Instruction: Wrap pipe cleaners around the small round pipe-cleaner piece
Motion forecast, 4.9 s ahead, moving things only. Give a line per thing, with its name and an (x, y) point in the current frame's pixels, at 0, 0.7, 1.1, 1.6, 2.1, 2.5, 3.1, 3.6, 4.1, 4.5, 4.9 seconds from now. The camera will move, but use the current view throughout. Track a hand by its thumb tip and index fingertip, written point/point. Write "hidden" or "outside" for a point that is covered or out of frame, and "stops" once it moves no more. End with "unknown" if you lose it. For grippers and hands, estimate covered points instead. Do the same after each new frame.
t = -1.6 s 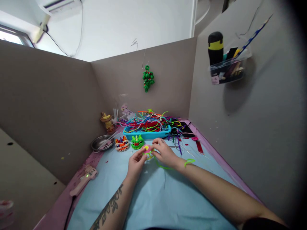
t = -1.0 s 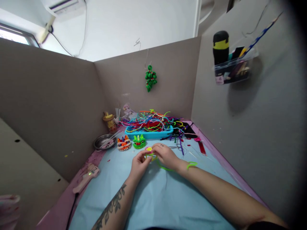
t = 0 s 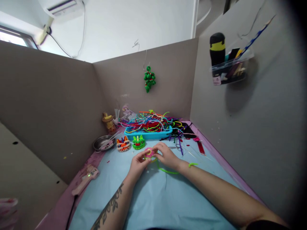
round pink and yellow pipe-cleaner piece: (150, 153) (137, 147) (127, 144) (129, 145) (140, 148) (146, 151) (148, 152) stops
long lime green pipe cleaner: (171, 172) (166, 153) (150, 147) (152, 149) (154, 149) (153, 146) (150, 142) stops
left hand: (152, 159)/(150, 151) (137, 149)/(134, 145) (126, 147)/(123, 144) (130, 148)/(126, 144) (140, 152)/(137, 146) (146, 156)/(145, 150) (149, 159)/(148, 152) stops
right hand: (154, 154)/(152, 152) (168, 132)/(169, 135) (164, 144)/(163, 141) (170, 153)/(167, 151) (167, 146)/(165, 149) (160, 145)/(157, 147) (156, 152)/(155, 154) (156, 156)/(153, 156) (156, 159)/(151, 153) (157, 153)/(154, 152) (157, 155)/(154, 156)

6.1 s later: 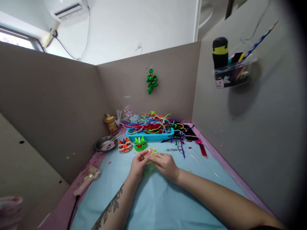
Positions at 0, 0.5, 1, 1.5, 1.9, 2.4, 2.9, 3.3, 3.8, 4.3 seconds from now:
round pink and yellow pipe-cleaner piece: (149, 153) (145, 150) (140, 148) (145, 150) (148, 151) (150, 152) (146, 151) (144, 149) (149, 151) (148, 150)
long lime green pipe cleaner: (153, 152) (149, 157) (150, 154) (152, 132) (151, 132) (148, 132) (144, 140) (143, 143) (147, 163) (147, 166)
left hand: (150, 156)/(148, 152) (144, 154)/(142, 150) (140, 152)/(137, 148) (145, 154)/(143, 150) (148, 156)/(146, 151) (149, 157)/(147, 153) (145, 154)/(143, 150) (145, 156)/(141, 150) (149, 156)/(146, 152) (146, 154)/(145, 151)
right hand: (155, 161)/(147, 158) (152, 169)/(144, 165) (151, 160)/(152, 159) (160, 148)/(158, 149) (159, 150)/(156, 152) (158, 154)/(153, 153) (155, 161)/(149, 146) (159, 147)/(157, 142) (156, 149)/(157, 149) (156, 152)/(154, 147)

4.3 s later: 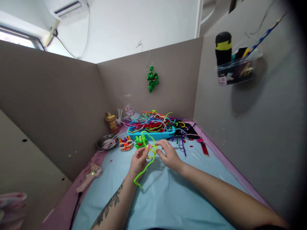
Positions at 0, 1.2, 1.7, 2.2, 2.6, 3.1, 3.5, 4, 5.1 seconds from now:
round pink and yellow pipe-cleaner piece: (149, 148) (151, 151) (150, 153) (151, 153) (152, 150) (151, 150) (148, 148) (142, 147) (150, 149)
long lime green pipe cleaner: (148, 164) (149, 167) (144, 170) (151, 172) (151, 167) (160, 182) (166, 175) (170, 175) (177, 173)
left hand: (147, 152)/(145, 149) (150, 155)/(149, 150) (150, 157)/(149, 151) (150, 156)/(150, 151) (152, 155)/(150, 150) (151, 155)/(149, 151) (148, 153)/(146, 149) (144, 151)/(140, 147) (152, 157)/(149, 151)
right hand: (157, 150)/(155, 145) (158, 146)/(158, 145) (156, 155)/(156, 153) (159, 148)/(162, 148) (159, 148)/(161, 148) (159, 148)/(158, 149) (158, 150)/(154, 149) (151, 169)/(143, 170) (155, 151)/(154, 151)

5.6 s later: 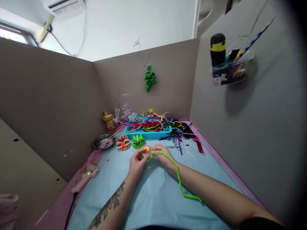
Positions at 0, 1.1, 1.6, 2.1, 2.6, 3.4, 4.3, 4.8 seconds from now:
round pink and yellow pipe-cleaner piece: (147, 149) (146, 149) (141, 147) (147, 149) (149, 149) (147, 149) stops
long lime green pipe cleaner: (177, 169) (174, 174) (179, 144) (175, 158) (182, 161) (176, 162) (176, 157) (174, 158)
left hand: (149, 156)/(146, 151) (147, 153)/(144, 150) (141, 150)/(139, 147) (148, 154)/(146, 150) (149, 156)/(144, 145) (149, 155)/(146, 146) (150, 155)/(148, 150) (150, 155)/(145, 145)
right hand: (152, 152)/(151, 152) (152, 149)/(148, 149) (159, 142)/(158, 130) (151, 149)/(154, 153) (153, 148)/(153, 151) (152, 151)/(152, 153) (153, 148)/(154, 150) (151, 149)/(151, 152)

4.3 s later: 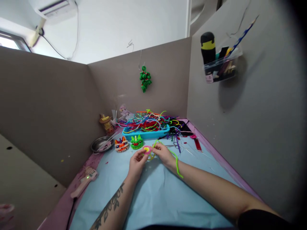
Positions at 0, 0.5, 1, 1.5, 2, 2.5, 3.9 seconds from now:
round pink and yellow pipe-cleaner piece: (147, 150) (146, 151) (145, 150) (132, 147) (121, 146) stops
long lime green pipe cleaner: (174, 155) (173, 156) (172, 156) (153, 143) (154, 140) (151, 141) (147, 149)
left hand: (148, 155)/(146, 151) (149, 155)/(143, 146) (148, 154)/(143, 147) (135, 149)/(130, 145) (124, 147)/(120, 145) stops
right hand: (152, 148)/(152, 150) (150, 149)/(150, 152) (150, 149)/(150, 152) (155, 142)/(154, 148) (170, 142)/(173, 142) (168, 142)/(169, 143) (159, 156)/(163, 159)

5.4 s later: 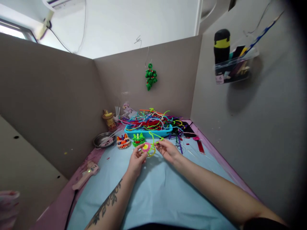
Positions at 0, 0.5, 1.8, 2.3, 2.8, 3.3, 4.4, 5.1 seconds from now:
round pink and yellow pipe-cleaner piece: (146, 148) (149, 149) (140, 145) (141, 145) (142, 145) (144, 146) (140, 145) (146, 147)
long lime green pipe cleaner: (153, 135) (157, 140) (147, 155) (151, 163) (143, 170) (162, 177) (161, 176) (158, 181)
left hand: (147, 152)/(145, 145) (150, 155)/(148, 147) (142, 149)/(138, 144) (143, 150)/(140, 144) (143, 150)/(140, 144) (145, 151)/(142, 145) (143, 150)/(138, 144) (146, 152)/(144, 145)
right hand: (159, 142)/(162, 143) (154, 153)/(157, 151) (148, 182)/(145, 182) (153, 155)/(151, 153) (146, 183)/(143, 184) (156, 146)/(157, 143) (148, 166)/(146, 160) (153, 151)/(151, 149)

